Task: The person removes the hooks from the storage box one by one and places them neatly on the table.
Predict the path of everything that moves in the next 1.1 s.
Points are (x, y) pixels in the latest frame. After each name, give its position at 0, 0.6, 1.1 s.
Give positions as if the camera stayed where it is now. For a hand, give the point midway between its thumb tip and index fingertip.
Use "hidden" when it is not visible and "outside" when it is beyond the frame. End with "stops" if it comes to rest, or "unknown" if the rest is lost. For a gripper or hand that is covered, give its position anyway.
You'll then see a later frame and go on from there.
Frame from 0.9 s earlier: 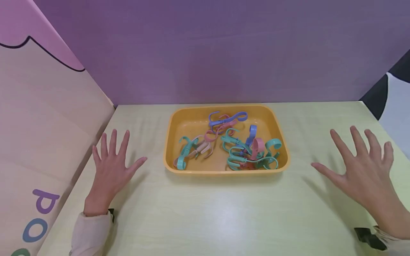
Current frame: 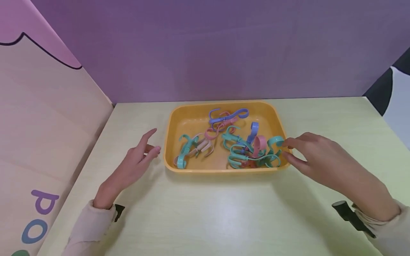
left hand: (168, 138) (179, 150) (182, 156)
right hand: (290, 152) (274, 160) (275, 158)

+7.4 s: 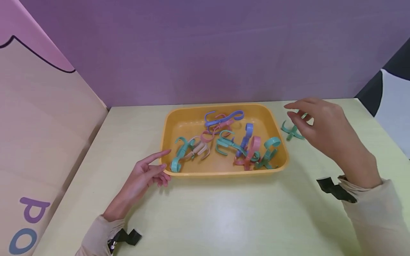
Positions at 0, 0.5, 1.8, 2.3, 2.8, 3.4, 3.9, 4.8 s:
teal plastic hook: (268, 154) (268, 154) (268, 155) (270, 153) (272, 151) (277, 144) (288, 133) (310, 120)
right hand: (292, 114) (272, 132) (272, 144) (275, 141) (277, 141) (282, 133) (295, 123) (318, 109)

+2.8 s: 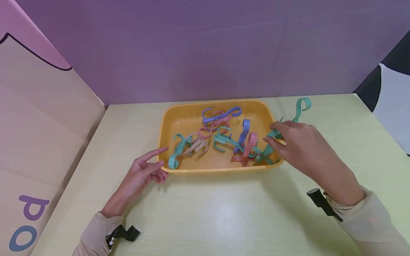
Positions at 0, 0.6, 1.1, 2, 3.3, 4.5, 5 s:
teal plastic hook: (269, 147) (273, 140) (284, 129) (305, 116) (337, 113) (322, 117) (322, 120)
right hand: (274, 136) (279, 129) (292, 119) (315, 104) (352, 89) (333, 102) (335, 103)

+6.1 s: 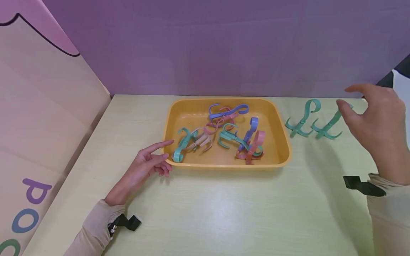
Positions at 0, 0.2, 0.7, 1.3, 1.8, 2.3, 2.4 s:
right hand: (347, 97) (342, 97) (315, 109) (269, 127) (262, 142) (262, 136) (262, 135)

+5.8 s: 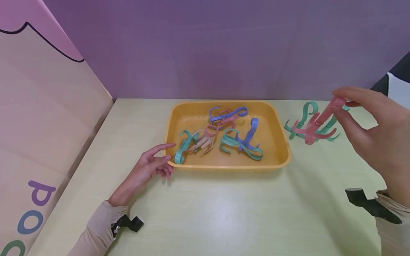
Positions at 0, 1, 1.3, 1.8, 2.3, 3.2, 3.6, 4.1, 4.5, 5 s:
pink plastic hook: (322, 119) (319, 136) (316, 139) (312, 138) (312, 138) (309, 142) stops
right hand: (338, 101) (324, 126) (319, 128) (317, 131) (321, 126) (316, 125) (296, 133) (272, 146) (264, 150) (265, 154)

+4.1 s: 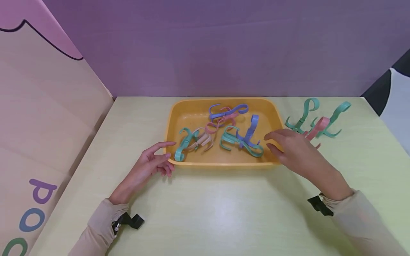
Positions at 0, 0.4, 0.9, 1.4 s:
right hand: (272, 143) (265, 147) (266, 151) (267, 147)

